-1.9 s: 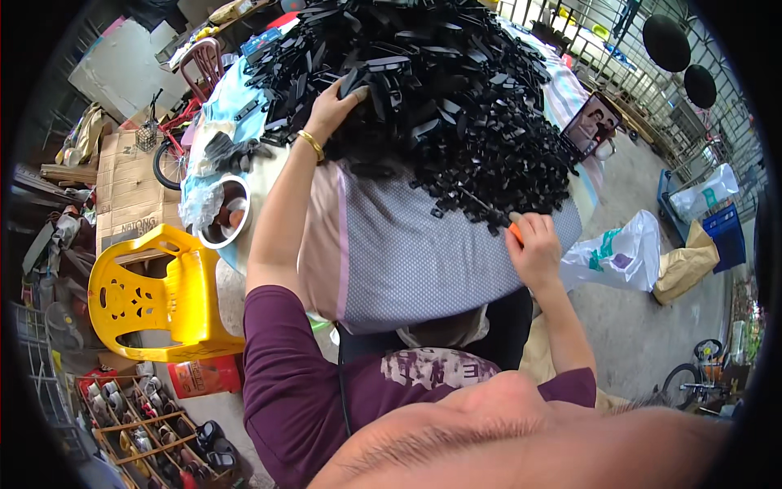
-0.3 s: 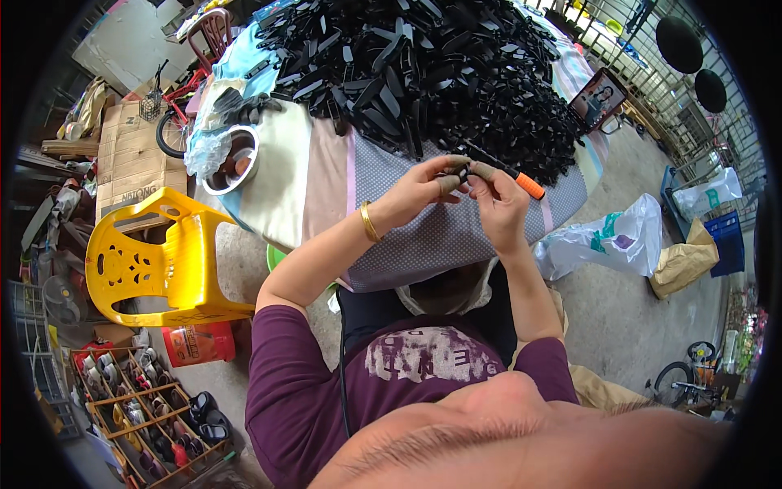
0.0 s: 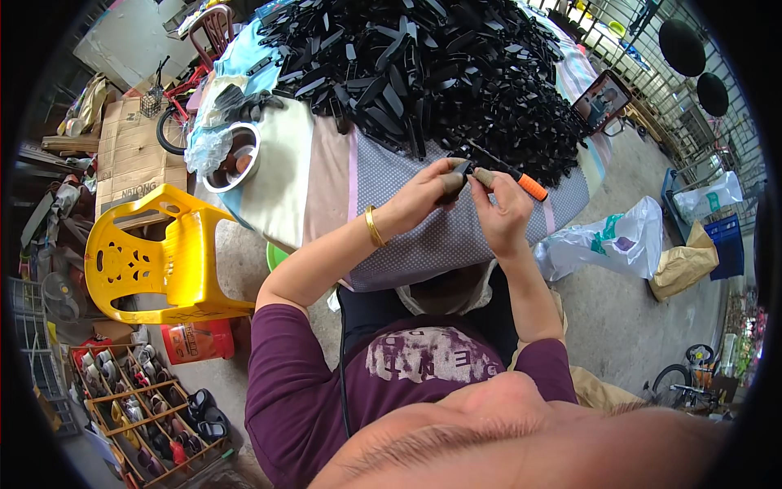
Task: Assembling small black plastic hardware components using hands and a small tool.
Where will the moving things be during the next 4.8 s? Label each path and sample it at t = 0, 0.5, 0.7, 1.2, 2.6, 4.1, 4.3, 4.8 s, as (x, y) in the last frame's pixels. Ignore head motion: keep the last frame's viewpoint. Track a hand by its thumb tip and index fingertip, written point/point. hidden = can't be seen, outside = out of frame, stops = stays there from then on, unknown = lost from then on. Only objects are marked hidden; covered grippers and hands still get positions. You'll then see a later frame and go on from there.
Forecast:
long black plastic clip: hidden hidden hidden hidden (415, 134) (448, 169) stops
left hand: (457, 179)/(468, 167) (458, 183)/(467, 170) (454, 187)/(457, 169) (453, 181)/(457, 168) (414, 149)/(412, 115) (449, 171)/(455, 165) (449, 174)/(450, 169) (452, 174)/(450, 163)
right hand: (472, 181)/(479, 178) (471, 181)/(473, 171) (466, 189)/(469, 188) (464, 194)/(466, 193) (476, 174)/(479, 168) (459, 181)/(460, 171) stops

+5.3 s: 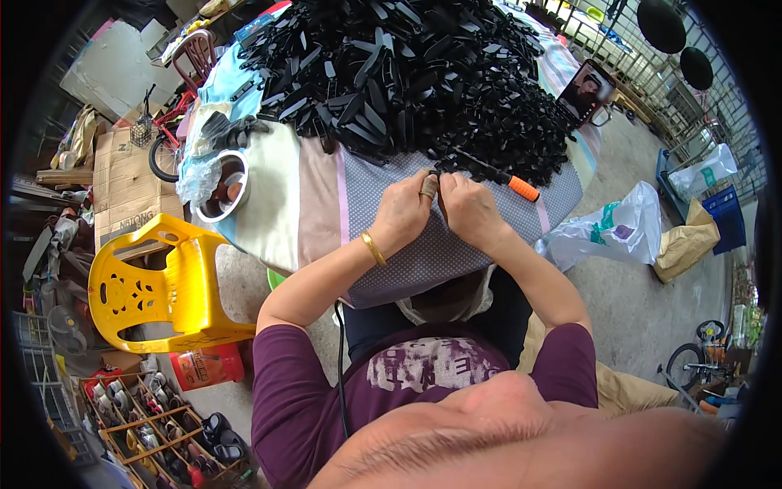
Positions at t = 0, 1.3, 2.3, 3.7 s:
long black plastic clip: (436, 182) (474, 272) hidden hidden
long black plastic clip: hidden hidden (418, 161) (428, 179)
left hand: (431, 179)/(428, 181) (437, 175)/(436, 152) (415, 165)/(433, 156) (421, 165)/(438, 164)
right hand: (444, 193)/(446, 191) (486, 273)/(476, 258) (481, 191)/(480, 183) (442, 172)/(446, 165)

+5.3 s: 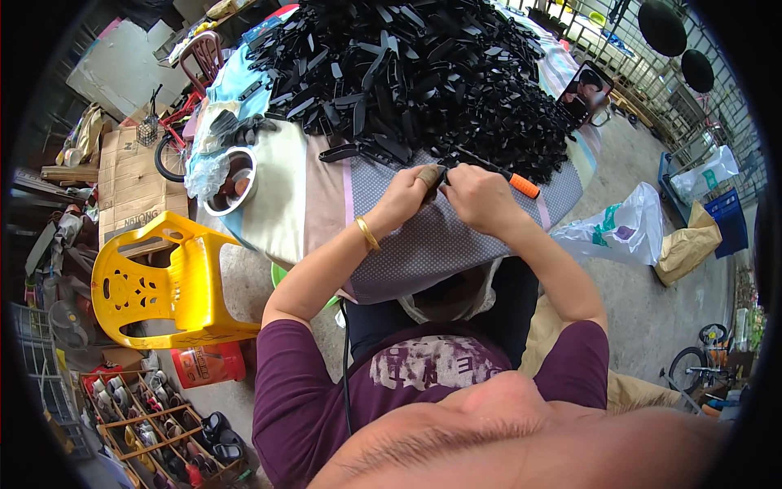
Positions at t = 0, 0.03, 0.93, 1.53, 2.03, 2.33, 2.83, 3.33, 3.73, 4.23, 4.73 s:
long black plastic clip: hidden hidden hidden (411, 154) (409, 157) (423, 156) (422, 167) (423, 173) (426, 168) (430, 172) (436, 183)
small black plastic insert: hidden hidden hidden hidden (433, 191) (448, 167) (452, 156) (437, 157) hidden hidden hidden
left hand: (431, 168)/(431, 176) (431, 167)/(436, 176) (391, 163)/(400, 144) (407, 145)/(417, 136) (403, 143)/(408, 127) (417, 156)/(416, 138) (415, 153)/(437, 153) (415, 152)/(438, 164) (421, 156)/(437, 151) (424, 166)/(430, 157) (430, 171)/(437, 169)
right hand: (448, 190)/(455, 186) (449, 188)/(457, 182) (468, 210)/(462, 196) (453, 178)/(447, 169) (437, 192)/(433, 181) (454, 164)/(447, 158) (460, 154)/(459, 148) (441, 164)/(448, 160) (438, 171)/(444, 165) (442, 178)/(445, 177) (438, 191)/(444, 188)

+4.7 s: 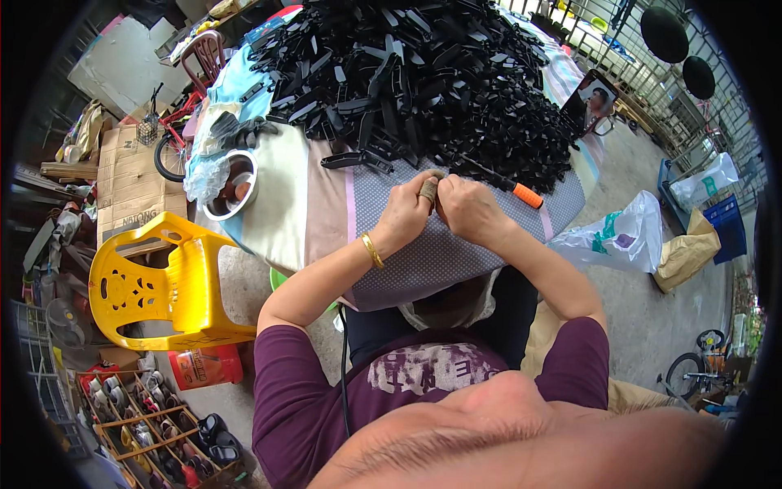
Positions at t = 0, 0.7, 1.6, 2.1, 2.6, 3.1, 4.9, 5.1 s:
long black plastic clip: (437, 192) (451, 233) hidden hidden hidden hidden hidden hidden
long black plastic clip: (376, 163) (376, 163) (424, 176) (435, 172) (437, 189) (435, 186) hidden hidden
left hand: (432, 180)/(439, 177) (440, 184)/(451, 177) (418, 164)/(436, 159) (423, 170)/(443, 163) (437, 180)/(449, 167) (435, 181)/(440, 171) (381, 156)/(389, 138) (404, 154)/(403, 138)
right hand: (440, 200)/(446, 197) (464, 225)/(463, 218) (460, 171)/(456, 170) (457, 177)/(454, 167) (453, 176)/(456, 167) (451, 181)/(456, 180) (443, 193)/(447, 187) (445, 188)/(446, 177)

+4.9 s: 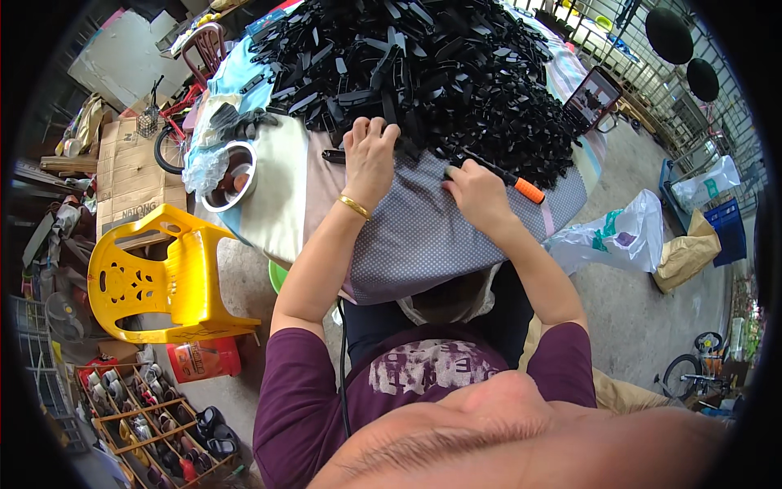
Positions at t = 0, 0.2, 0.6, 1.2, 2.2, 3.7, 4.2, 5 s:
long black plastic clip: hidden (401, 137) (431, 168) (432, 173) (446, 184) (464, 272) hidden hidden
long black plastic clip: hidden hidden hidden hidden hidden hidden (387, 136) (437, 185)
left hand: (383, 149)/(392, 131) (406, 147)/(406, 131) (424, 157)/(440, 150) (435, 165)/(446, 158) (441, 182)/(436, 186) (366, 146)/(370, 125) (392, 141)/(389, 133) (444, 196)/(444, 159)
right hand: (445, 187)/(450, 181) (448, 182)/(449, 171) (457, 164)/(462, 154) (447, 168)/(452, 165) (451, 196)/(457, 197) (478, 269)/(473, 252) (471, 171)/(472, 162) (448, 168)/(446, 160)

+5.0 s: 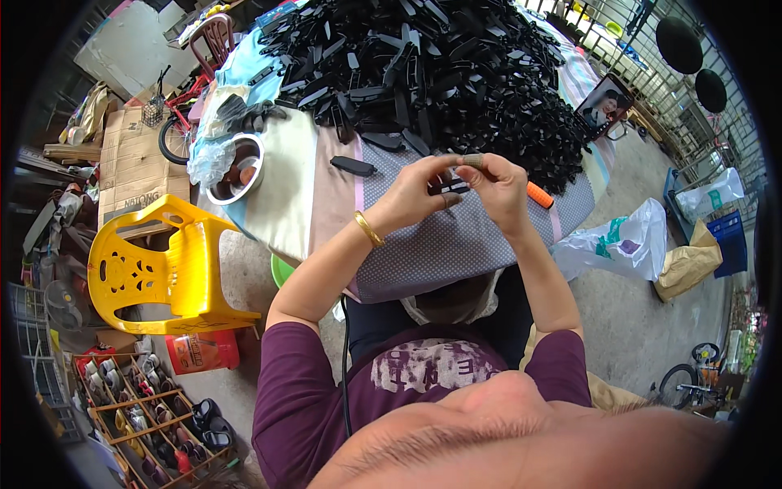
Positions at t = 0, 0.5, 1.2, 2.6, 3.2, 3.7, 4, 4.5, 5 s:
long black plastic clip: (352, 166) (352, 166) (352, 166) (352, 166) (364, 168) (456, 179) (457, 174) (457, 178) (447, 177)
small black plastic insert: hidden hidden hidden hidden hidden (489, 164) (474, 162) (473, 165) (463, 162)
left hand: (454, 197)/(454, 159) (436, 164)/(451, 150) (445, 167)/(450, 153) (453, 179)/(471, 164) (356, 173)/(358, 161) (460, 172)/(463, 162) (447, 161)/(455, 155) (451, 168)/(459, 161) (440, 160)/(457, 166)
right hand: (460, 169)/(457, 161) (460, 159)/(462, 149) (459, 170)/(464, 167) (458, 201)/(457, 184) (482, 211)/(479, 199) (487, 177)/(488, 163) (477, 167)/(475, 155) (477, 171)/(475, 162) (471, 168)/(475, 160)

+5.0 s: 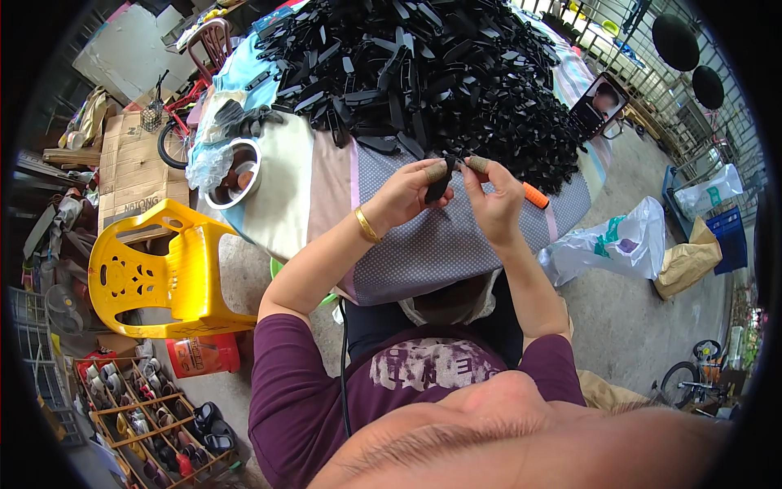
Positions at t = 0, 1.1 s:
left hand: (436, 163)/(453, 168) (446, 177)/(459, 171)
right hand: (466, 170)/(470, 162) (455, 196)/(458, 173)

